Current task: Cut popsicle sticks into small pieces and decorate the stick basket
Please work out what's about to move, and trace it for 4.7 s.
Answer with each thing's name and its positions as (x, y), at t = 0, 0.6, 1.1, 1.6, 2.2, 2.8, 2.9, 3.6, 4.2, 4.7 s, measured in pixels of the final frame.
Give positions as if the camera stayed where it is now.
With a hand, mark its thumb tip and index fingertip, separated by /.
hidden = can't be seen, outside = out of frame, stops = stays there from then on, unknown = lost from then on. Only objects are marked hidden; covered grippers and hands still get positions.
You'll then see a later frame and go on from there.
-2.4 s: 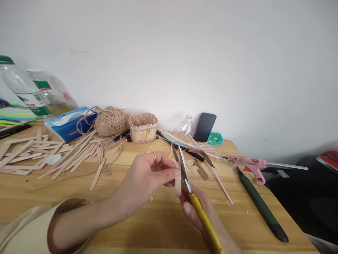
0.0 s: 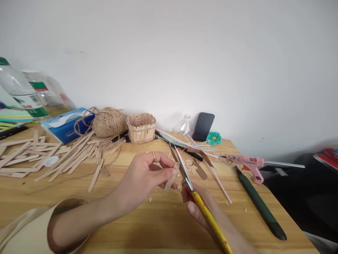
scissors with red and yellow handles: (191, 188) (191, 189) (201, 180) (209, 185) (209, 184) (209, 181) (217, 177) (214, 183) stops
short popsicle stick piece: (172, 178) (172, 178) (173, 176) (176, 180) (175, 181) (173, 179) (171, 177) (173, 173) (170, 173) (168, 170)
left hand: (179, 170)/(174, 170) (179, 169)/(173, 169) (179, 170)/(178, 168) (182, 175)/(182, 175) (180, 173)/(178, 175) (180, 169)/(173, 170) (179, 168)/(173, 168) (177, 172)/(175, 172) (177, 172)/(174, 173) (174, 171)/(174, 169)
right hand: (183, 201)/(185, 204) (185, 202)/(185, 205) (187, 187)/(204, 185) (207, 186)/(221, 188) (207, 185)/(222, 186) (208, 182)/(226, 188) (211, 181)/(226, 182) (214, 183)/(232, 185) (216, 181)/(236, 186) (227, 181)/(234, 188)

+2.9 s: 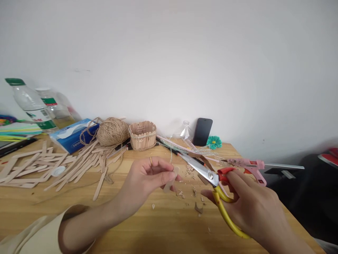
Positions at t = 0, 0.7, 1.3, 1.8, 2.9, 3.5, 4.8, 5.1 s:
scissors with red and yellow handles: (215, 181) (213, 187) (214, 186) (214, 186) (220, 191) (222, 191) (213, 211) (217, 203)
short popsicle stick piece: (171, 181) (172, 178) (170, 177) (168, 175) (162, 173) (160, 172) (168, 171) (170, 176)
left hand: (178, 172)/(172, 173) (176, 177)/(174, 176) (176, 176)/(174, 178) (173, 176)/(173, 174) (174, 176)/(172, 172) (174, 177)/(172, 173) (177, 173)/(171, 173) (180, 179)/(167, 177)
right hand: (209, 185)/(224, 186) (212, 187)/(231, 188) (214, 185)/(233, 189) (224, 184)/(232, 191) (230, 190)/(239, 197) (239, 186)/(241, 197) (221, 241)/(224, 241) (206, 223)/(224, 230)

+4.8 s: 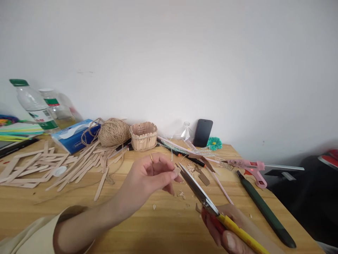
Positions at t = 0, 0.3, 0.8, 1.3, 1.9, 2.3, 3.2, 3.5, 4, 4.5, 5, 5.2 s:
scissors with red and yellow handles: (214, 211) (219, 204) (219, 199) (216, 197) (218, 194) (219, 193) (222, 191) (225, 194) (225, 195) (224, 197) (226, 196) (232, 196)
short popsicle stick piece: (170, 171) (172, 176) (177, 176) (176, 184) (174, 184) (174, 182) (175, 178) stops
left hand: (179, 173)/(173, 173) (182, 179)/(169, 177) (181, 177)/(180, 164) (180, 182)/(174, 176) (179, 181)/(173, 175) (179, 180)/(174, 175) (178, 178)/(177, 175) (177, 178)/(176, 175) (177, 179)/(174, 176) (179, 180)/(176, 176) (179, 180)/(177, 178) (180, 178)/(179, 175)
right hand: (223, 240)/(226, 241) (207, 222)/(225, 230) (208, 205)/(224, 203) (212, 198)/(229, 201) (216, 197)/(235, 201) (212, 199)/(231, 197) (216, 195)/(240, 198) (221, 198)/(242, 202) (231, 194)/(244, 203) (222, 199)/(245, 208) (228, 198)/(248, 208) (222, 208)/(251, 211)

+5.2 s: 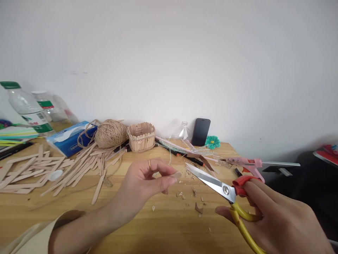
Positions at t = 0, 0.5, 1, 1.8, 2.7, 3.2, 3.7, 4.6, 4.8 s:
scissors with red and yellow handles: (230, 194) (226, 197) (226, 197) (222, 194) (218, 196) (209, 183) (192, 158) (183, 154) (171, 153)
short popsicle stick piece: (173, 178) (171, 177) (167, 175) (168, 176) (167, 173) (166, 172) (161, 163) (143, 163) (142, 158)
left hand: (177, 178)/(176, 175) (177, 178)/(177, 173) (176, 176)/(175, 173) (176, 176)/(172, 175) (175, 163)/(177, 169) (173, 166)/(174, 161) (167, 158)/(167, 154) (149, 159)/(145, 163) (145, 156)/(143, 159)
right hand: (220, 207)/(249, 208) (219, 206)/(245, 206) (227, 198)/(247, 205) (231, 195)/(244, 206) (214, 212)/(216, 221) (197, 193)/(203, 198) (183, 165)/(181, 167) (173, 160)/(175, 170) (162, 158)/(162, 168)

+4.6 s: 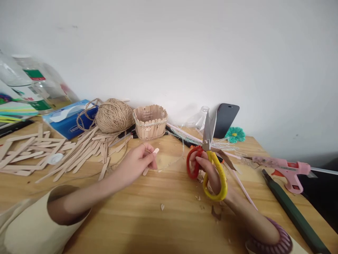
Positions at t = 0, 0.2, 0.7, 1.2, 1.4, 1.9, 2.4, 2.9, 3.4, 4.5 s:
scissors with red and yellow handles: (206, 150) (190, 149) (183, 139) (170, 148) (193, 141) (201, 154) (201, 176) (197, 176) (197, 177) (197, 179)
short popsicle stick piece: (153, 156) (151, 150) (146, 154) (140, 149) (142, 149) (159, 149) (178, 155) (179, 155) stops
left hand: (159, 152)/(154, 156) (155, 148)/(152, 151) (148, 154)/(148, 158) (144, 150)/(142, 153) (144, 150)/(143, 154) (162, 151)/(162, 149) (182, 154)/(178, 156) (179, 157)/(179, 159) (179, 159)/(181, 160) (180, 161)/(178, 165)
right hand: (191, 157)/(194, 170) (178, 154)/(177, 167) (171, 147)/(171, 157) (166, 157)/(167, 168) (181, 153)/(184, 163) (190, 172)/(194, 172) (190, 194)/(198, 187) (186, 194)/(197, 181) (190, 199)/(202, 189) (187, 200)/(200, 190)

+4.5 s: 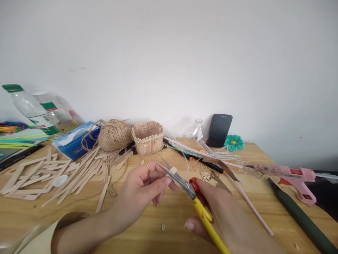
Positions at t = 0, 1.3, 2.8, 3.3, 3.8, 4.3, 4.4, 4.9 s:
scissors with red and yellow handles: (193, 194) (191, 194) (190, 194) (190, 194) (189, 194) (186, 194) (186, 193) (185, 202)
short popsicle stick piece: (171, 174) (169, 174) (169, 176) (169, 177) (169, 177) (168, 178) (166, 179) (167, 187)
left hand: (171, 177)/(171, 181) (171, 176)/(167, 185) (171, 178)/(168, 186) (171, 177)/(168, 185) (171, 178)/(167, 185) (172, 178)/(167, 186) (172, 179)/(167, 187) (170, 186)/(167, 198)
right hand: (183, 218)/(196, 206) (184, 213)/(195, 214) (179, 210)/(185, 210) (177, 210)/(186, 210) (183, 212)/(179, 204) (180, 210)/(181, 208) (177, 209)/(189, 217) (196, 228)/(199, 223)

